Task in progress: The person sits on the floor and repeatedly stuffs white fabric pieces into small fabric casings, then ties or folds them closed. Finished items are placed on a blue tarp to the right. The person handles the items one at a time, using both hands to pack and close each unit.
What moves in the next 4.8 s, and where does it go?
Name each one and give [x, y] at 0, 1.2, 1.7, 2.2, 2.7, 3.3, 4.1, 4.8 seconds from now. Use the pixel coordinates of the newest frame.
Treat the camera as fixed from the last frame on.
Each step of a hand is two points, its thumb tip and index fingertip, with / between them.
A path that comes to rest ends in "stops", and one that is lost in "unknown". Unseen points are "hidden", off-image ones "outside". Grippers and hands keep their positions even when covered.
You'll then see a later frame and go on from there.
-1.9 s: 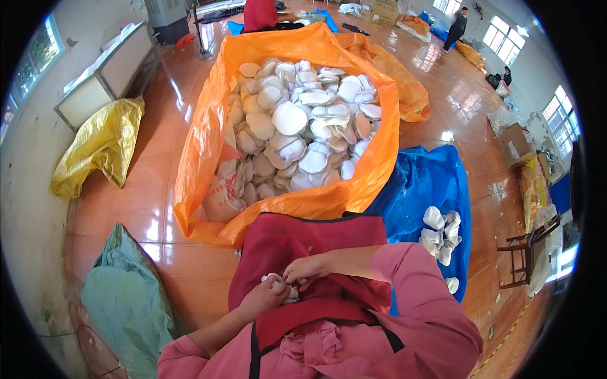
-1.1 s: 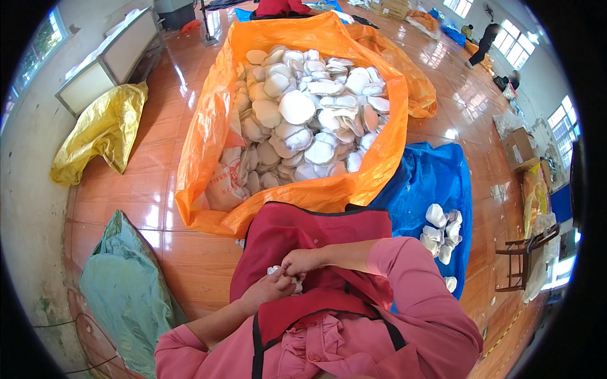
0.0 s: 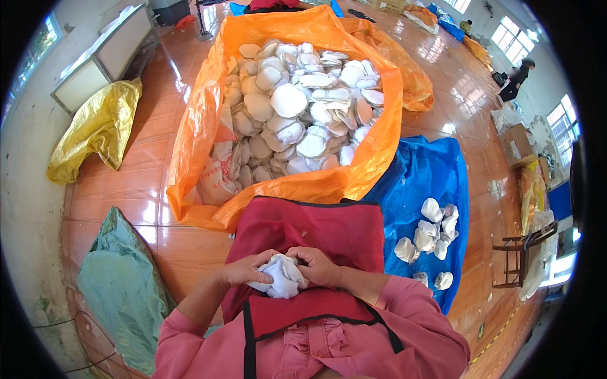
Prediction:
white and gray plush doll casing: [280, 276] [271, 282] [275, 289] [292, 293] [293, 286] [298, 291] [286, 279] [300, 291]
left hand: [274, 281]/[285, 260] [268, 251]/[277, 261] [280, 275]/[283, 273] [282, 291]/[280, 287] [284, 282]/[281, 276] [292, 294]/[286, 288] [282, 276]/[292, 261] [302, 306]/[306, 289]
right hand: [292, 269]/[283, 262] [282, 270]/[279, 264] [285, 279]/[283, 274] [290, 283]/[285, 283] [289, 273]/[288, 277] [288, 278]/[287, 281] [297, 264]/[289, 261] [296, 284]/[289, 281]

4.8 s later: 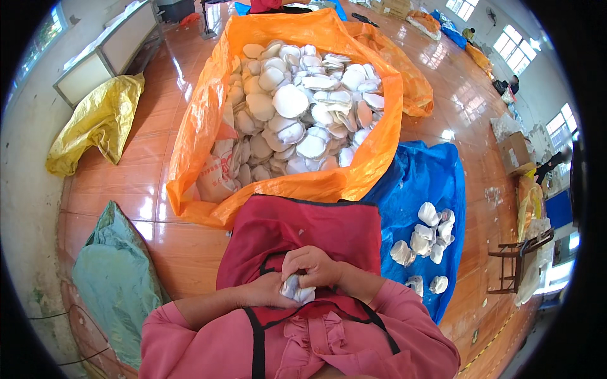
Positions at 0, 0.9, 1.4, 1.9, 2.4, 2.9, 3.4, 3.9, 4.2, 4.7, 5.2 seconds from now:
white and gray plush doll casing: [297, 289] [270, 240] [272, 233] [271, 239] [274, 233] [273, 234] [265, 238] [263, 259] [272, 269] [274, 275] [273, 282]
left hand: [298, 304]/[302, 287] [269, 248]/[265, 239] [279, 245]/[276, 233] [275, 242]/[267, 229] [276, 241]/[267, 231] [278, 244]/[267, 231] [273, 243]/[267, 224] [267, 259]/[263, 234] [272, 256]/[266, 248] [270, 262]/[267, 251] [269, 273]/[268, 272]
right hand: [293, 281]/[286, 278] [272, 250]/[274, 244] [276, 238]/[276, 237] [273, 237]/[279, 235] [273, 237]/[280, 232] [272, 234]/[275, 231] [272, 235]/[271, 236] [263, 240]/[266, 237] [271, 253]/[273, 248] [284, 261]/[283, 261] [288, 271]/[285, 271]

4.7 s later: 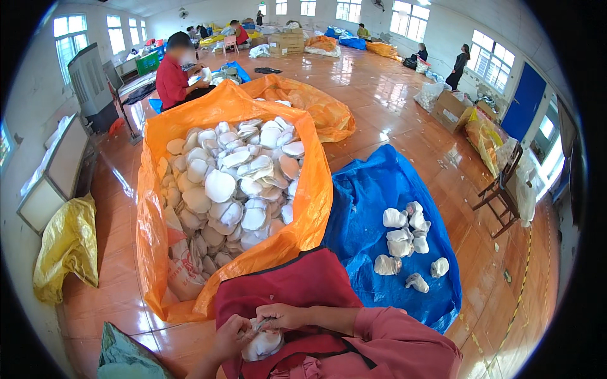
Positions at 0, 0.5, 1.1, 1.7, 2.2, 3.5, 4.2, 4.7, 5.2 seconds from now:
white and gray plush doll casing: [262, 342] [264, 348] [266, 348] [272, 341] [286, 331] [282, 325] [273, 329] [277, 337] [275, 340]
left hand: [254, 333]/[247, 325] [257, 342]/[257, 342] [253, 340]/[254, 343] [273, 343]/[263, 333] [276, 348]/[278, 341] [274, 331]/[274, 322] [269, 330]/[258, 318] [271, 340]/[264, 329] [269, 337]/[264, 335]
right hand: [263, 328]/[264, 328] [269, 335]/[269, 336] [272, 341]/[269, 335] [259, 329]/[268, 329] [274, 315]/[278, 328] [267, 307]/[265, 316] [277, 319]/[260, 307] [279, 335]/[270, 320] [273, 332]/[273, 317]

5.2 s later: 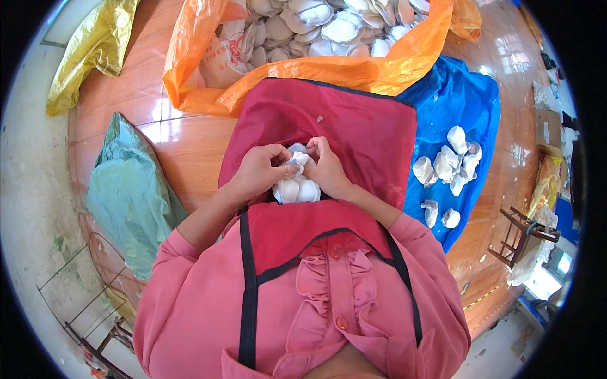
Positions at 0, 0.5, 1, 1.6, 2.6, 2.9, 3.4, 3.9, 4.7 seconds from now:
white and gray plush doll casing: [297, 176] [293, 179] [292, 182] [288, 182] [285, 177] [280, 182] [279, 181] [273, 182] [280, 168]
left hand: [294, 170]/[290, 164] [278, 168]/[280, 157] [278, 179]/[285, 166] [282, 176]/[278, 166] [267, 165]/[269, 159] [263, 175]/[263, 170] [267, 181]/[261, 180] [264, 186]/[259, 174] [273, 159]/[268, 154]
right hand: [299, 164]/[308, 147] [305, 171]/[302, 164] [302, 185]/[305, 175] [294, 176]/[300, 168] [296, 187]/[287, 169] [286, 194]/[283, 178] [282, 189]/[283, 180] [277, 187]/[276, 174] [293, 168]/[286, 157]

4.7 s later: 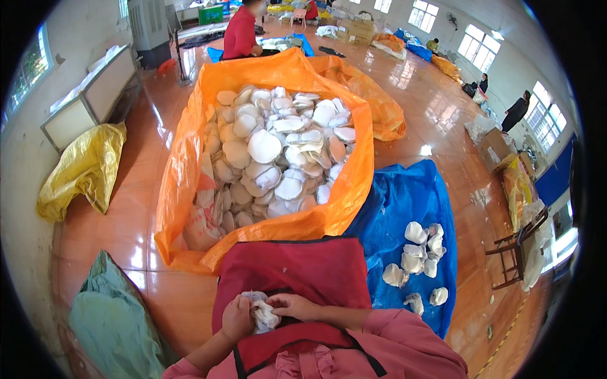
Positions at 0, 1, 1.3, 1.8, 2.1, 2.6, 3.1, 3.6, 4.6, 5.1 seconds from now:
white and gray plush doll casing: [261, 312] [258, 311] [260, 310] [256, 313] [251, 315] [248, 315] [243, 317] [242, 308] [257, 295] [253, 295]
left hand: [254, 305]/[249, 302] [255, 317]/[250, 311] [257, 318]/[253, 311] [250, 323]/[247, 313] [244, 327]/[243, 318] [243, 326]/[244, 321] [250, 327]/[239, 323] [246, 316]/[240, 313] [260, 317]/[256, 295] [251, 303]/[246, 288]
right hand: [272, 310]/[265, 303] [267, 315]/[271, 310] [268, 314]/[272, 309] [276, 318]/[268, 312] [268, 321]/[266, 315] [263, 321]/[259, 311] [258, 323]/[257, 313] [254, 315]/[257, 308] [264, 298]/[267, 294] [267, 305]/[265, 295]

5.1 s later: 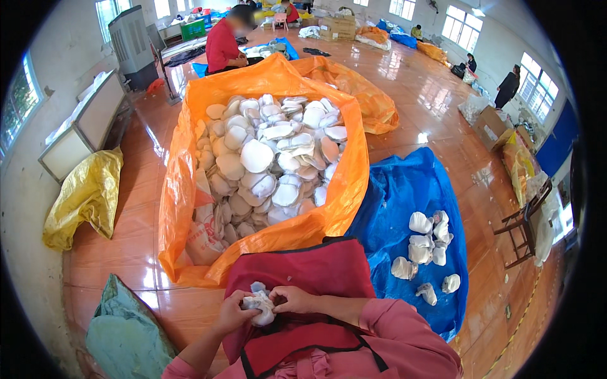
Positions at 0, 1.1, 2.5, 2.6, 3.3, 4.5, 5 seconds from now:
white and gray plush doll casing: [260, 304] [266, 307] [255, 285] [253, 285] [258, 289] [254, 297] [248, 294]
left hand: [258, 312]/[252, 298] [265, 315]/[257, 304] [263, 305]/[256, 299] [262, 304]/[256, 299] [255, 302]/[247, 296] [255, 306]/[247, 299] [246, 302]/[240, 299]
right hand: [275, 312]/[271, 303] [284, 313]/[279, 304] [267, 297]/[267, 294] [266, 295]/[265, 292] [274, 287]/[269, 283] [265, 302]/[262, 294] [254, 298]/[258, 293]

